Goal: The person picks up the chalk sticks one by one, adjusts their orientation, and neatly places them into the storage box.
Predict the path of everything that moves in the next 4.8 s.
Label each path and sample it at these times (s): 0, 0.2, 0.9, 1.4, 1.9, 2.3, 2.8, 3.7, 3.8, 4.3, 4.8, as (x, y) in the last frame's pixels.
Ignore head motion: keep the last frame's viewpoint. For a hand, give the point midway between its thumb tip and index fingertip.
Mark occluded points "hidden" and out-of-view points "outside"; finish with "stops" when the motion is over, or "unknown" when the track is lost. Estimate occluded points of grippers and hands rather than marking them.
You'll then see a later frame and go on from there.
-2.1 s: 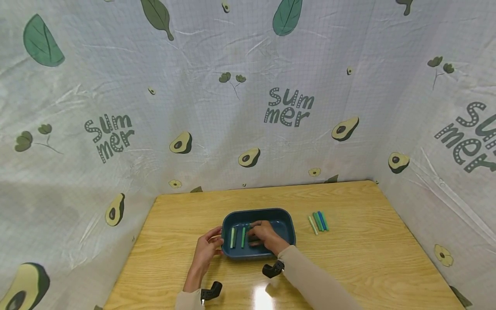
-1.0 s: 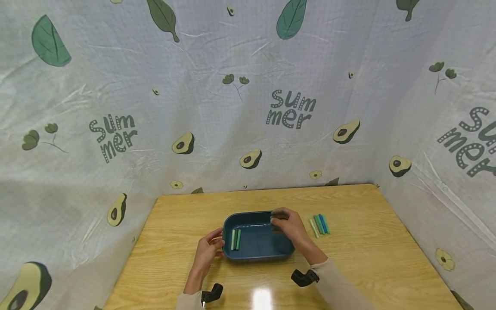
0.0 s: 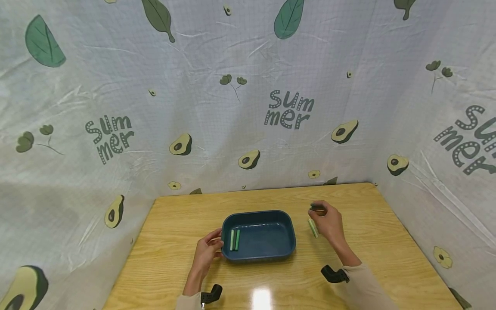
right hand: (307, 207) (314, 208) (323, 213) (326, 218) (325, 219) (324, 221) (324, 221) (327, 218) (327, 218) (324, 218) (319, 216)

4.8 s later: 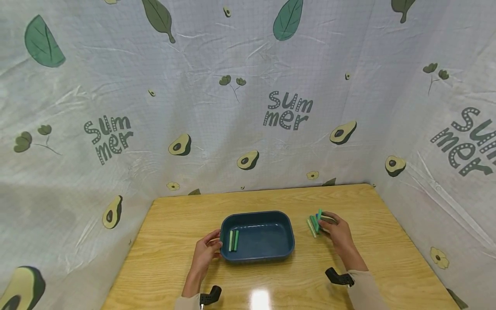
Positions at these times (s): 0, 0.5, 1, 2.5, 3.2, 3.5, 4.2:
teal green chalk stick: (319, 220) (313, 217) (302, 215) (259, 226) (249, 235) (247, 237) (244, 242)
right hand: (317, 216) (312, 213) (301, 210) (258, 222) (247, 231) stops

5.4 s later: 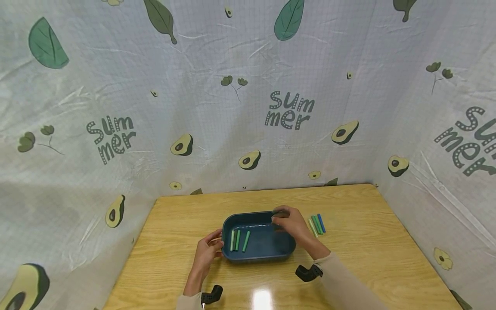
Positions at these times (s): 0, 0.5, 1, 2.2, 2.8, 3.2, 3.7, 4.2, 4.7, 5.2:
right hand: (269, 215) (282, 211) (297, 207) (324, 210) (323, 217) stops

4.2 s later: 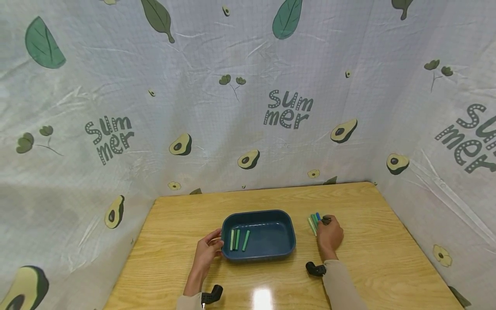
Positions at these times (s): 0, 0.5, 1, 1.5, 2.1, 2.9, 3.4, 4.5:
blue chalk stick: (319, 218) (320, 218) (321, 217) (324, 212) (324, 213) (316, 210) (305, 208) (277, 217)
right hand: (319, 219) (319, 218) (321, 217) (323, 213) (323, 211) (316, 206) (306, 205) (278, 214)

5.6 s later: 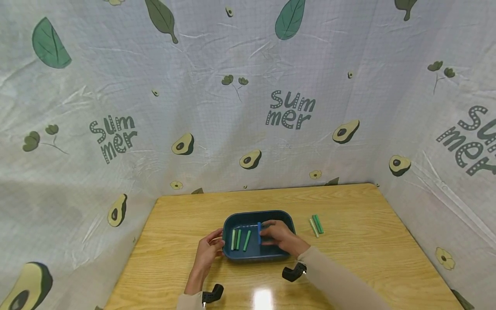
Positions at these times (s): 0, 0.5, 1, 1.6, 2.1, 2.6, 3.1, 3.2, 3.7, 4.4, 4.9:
right hand: (257, 229) (255, 234) (255, 233) (263, 225) (273, 219) (291, 216) (308, 213) (310, 214) (318, 215) (322, 218) (319, 221)

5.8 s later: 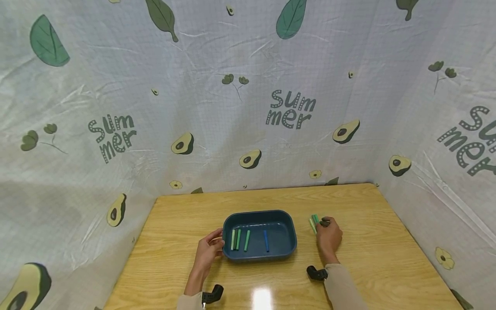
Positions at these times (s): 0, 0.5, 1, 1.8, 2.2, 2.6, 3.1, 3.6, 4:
bright green chalk stick: (318, 220) (318, 220) (319, 220) (321, 220) (324, 222) (319, 221) (313, 215) (304, 211) (295, 210)
right hand: (317, 221) (316, 221) (317, 220) (321, 217) (322, 218) (318, 217) (313, 211) (305, 205) (295, 205)

